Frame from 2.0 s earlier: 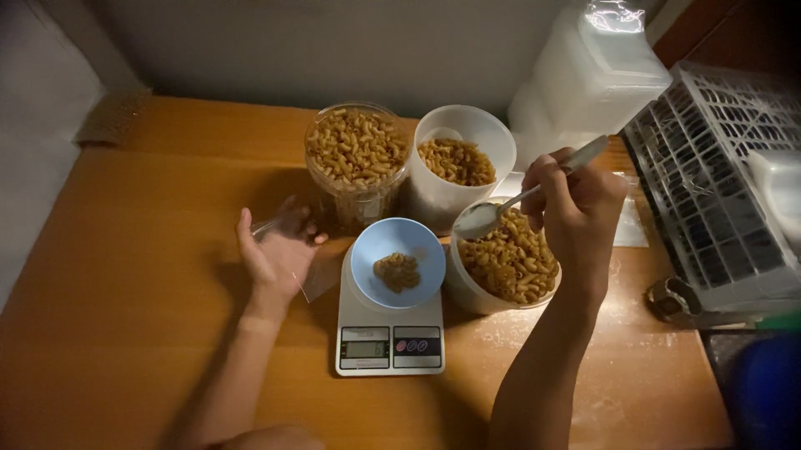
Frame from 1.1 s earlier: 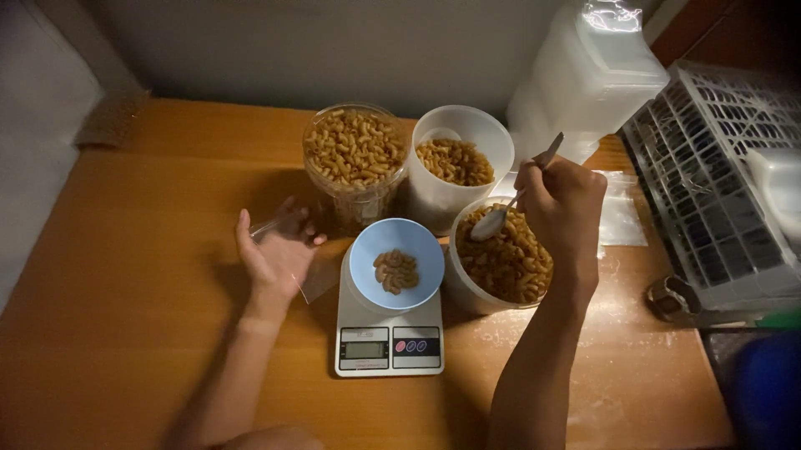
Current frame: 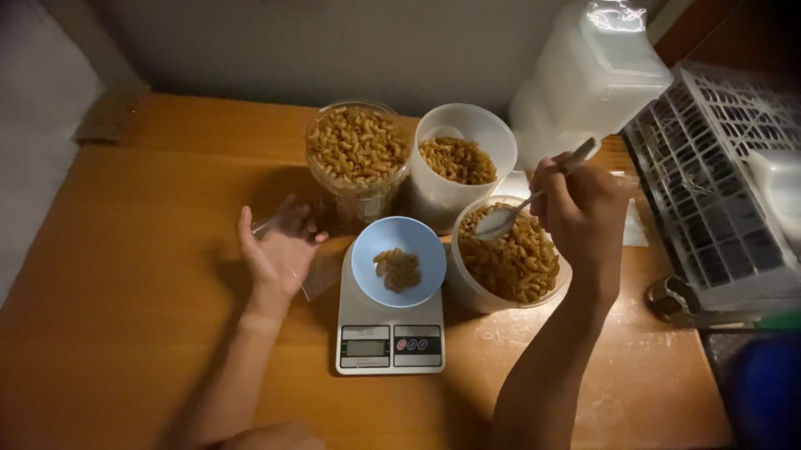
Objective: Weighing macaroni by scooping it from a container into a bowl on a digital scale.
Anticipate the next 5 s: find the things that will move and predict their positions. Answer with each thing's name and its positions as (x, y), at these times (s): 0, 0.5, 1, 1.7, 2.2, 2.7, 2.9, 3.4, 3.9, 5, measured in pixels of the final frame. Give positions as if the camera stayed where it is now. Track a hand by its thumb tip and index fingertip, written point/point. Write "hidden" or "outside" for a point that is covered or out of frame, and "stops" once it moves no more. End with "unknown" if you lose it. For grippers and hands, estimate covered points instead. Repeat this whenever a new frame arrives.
metal spoon: (532, 198) (522, 197) (519, 198) (529, 198) (513, 199) (529, 192) (522, 193) (510, 198) (509, 199) (506, 204)
right hand: (546, 165)/(530, 195) (529, 168)/(518, 197) (537, 161)/(520, 192) (535, 165)/(525, 196) (525, 165)/(510, 195) (553, 151)/(534, 182) (536, 155)/(519, 187) (522, 160)/(505, 192) (521, 159)/(506, 193) (513, 164)/(501, 199)

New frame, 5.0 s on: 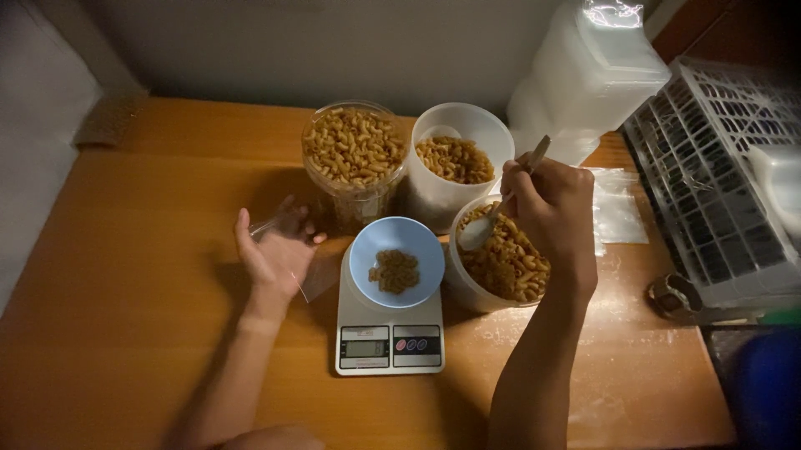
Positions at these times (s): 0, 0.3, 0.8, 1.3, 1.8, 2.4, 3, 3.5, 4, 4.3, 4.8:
metal spoon: (502, 202) (498, 202) (502, 199) (498, 193) (524, 191) (492, 199) (489, 193) (513, 191) (579, 195) (538, 202) (536, 196)
right hand: (509, 162)/(497, 197) (507, 163)/(495, 193) (511, 156)/(497, 190) (504, 160)/(492, 190) (534, 153)/(520, 188) (502, 161)/(496, 187) (497, 154)/(493, 181) (527, 152)/(512, 189) (607, 159)/(585, 187) (528, 187)/(526, 205) (550, 168)/(536, 194)

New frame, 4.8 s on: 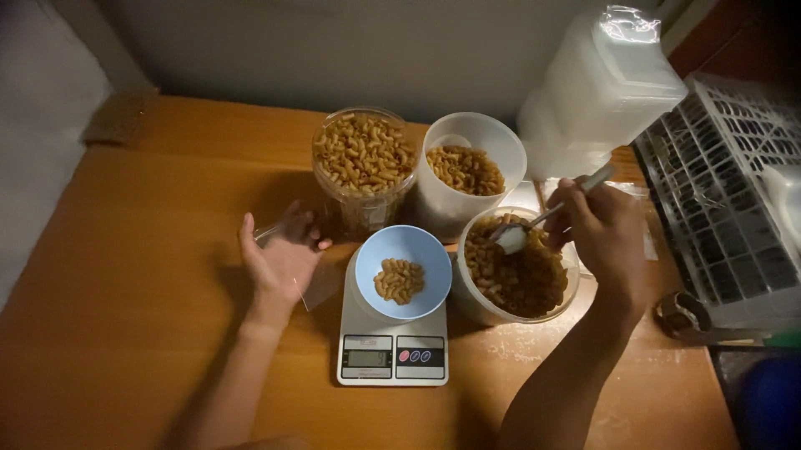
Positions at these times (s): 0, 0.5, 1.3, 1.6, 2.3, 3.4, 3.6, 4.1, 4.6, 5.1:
right hand: (566, 183)/(550, 209) (578, 185)/(561, 214) (570, 188)/(554, 210) (581, 186)/(563, 209) (582, 182)/(562, 210) (572, 187)/(553, 208) (565, 176)/(546, 205) (555, 193)/(541, 213) (576, 185)/(556, 205) (577, 186)/(560, 227)

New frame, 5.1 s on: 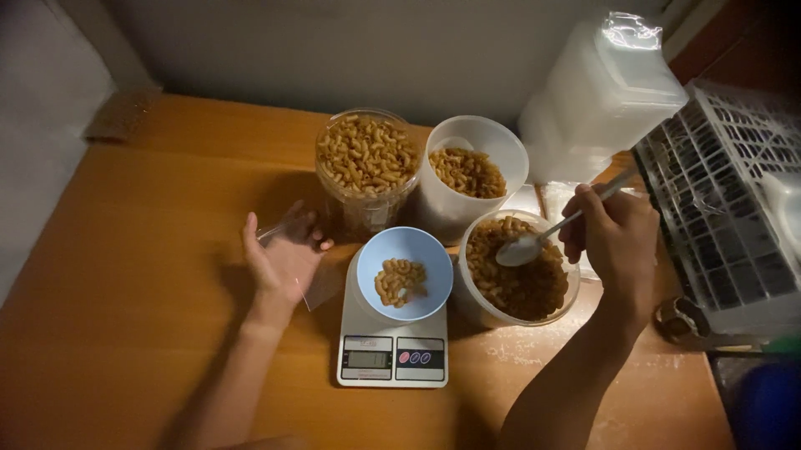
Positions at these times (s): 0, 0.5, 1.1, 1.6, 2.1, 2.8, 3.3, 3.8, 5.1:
metal spoon: (562, 224) (544, 227) (556, 212) (543, 215) (543, 218) (543, 216) (540, 215) (542, 211) (536, 216)
right hand: (579, 189)/(562, 230) (561, 195)/(547, 218) (578, 180)/(561, 209) (558, 185)/(541, 207) (552, 189)/(538, 213) (560, 185)/(544, 208) (561, 184)/(547, 207) (564, 173)/(542, 209) (542, 184)/(527, 214)

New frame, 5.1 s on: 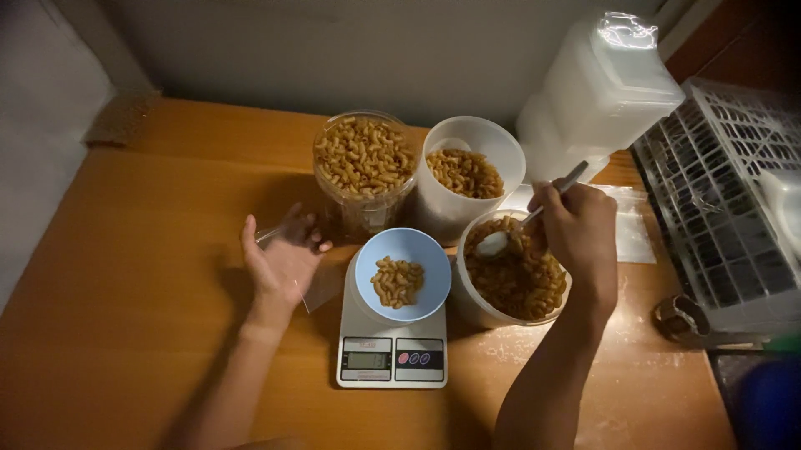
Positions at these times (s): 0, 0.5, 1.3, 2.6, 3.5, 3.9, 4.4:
right hand: (538, 184)/(523, 214) (550, 187)/(535, 208) (559, 176)/(543, 205) (567, 176)/(548, 201) (551, 184)/(533, 206) (537, 186)/(523, 210) (537, 187)/(520, 212)

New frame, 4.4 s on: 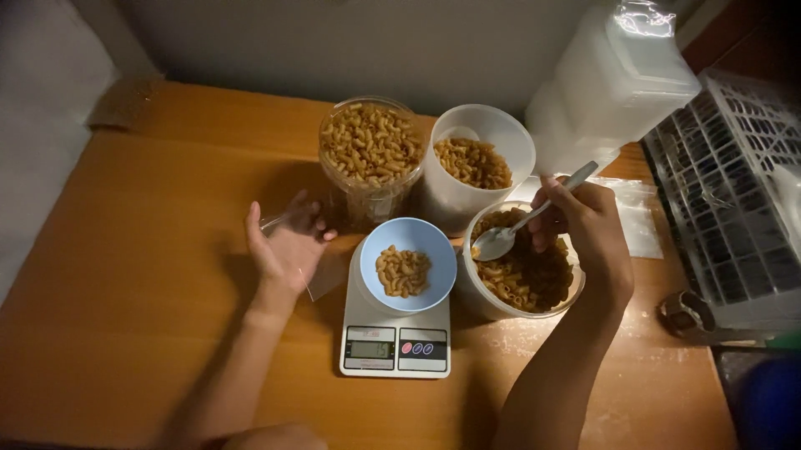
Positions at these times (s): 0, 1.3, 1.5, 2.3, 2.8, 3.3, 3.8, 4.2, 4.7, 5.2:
metal spoon: (532, 215) (539, 226) (541, 229) (559, 208) (548, 216) (536, 211) (536, 210) (533, 207) (536, 204) (559, 204)
right hand: (548, 179)/(530, 205) (545, 199)/(533, 227) (547, 198)/(535, 235) (580, 170)/(557, 207) (555, 186)/(539, 218) (544, 181)/(530, 210) (550, 174)/(534, 204) (549, 174)/(531, 201) (552, 171)/(534, 199) (582, 166)/(561, 204)

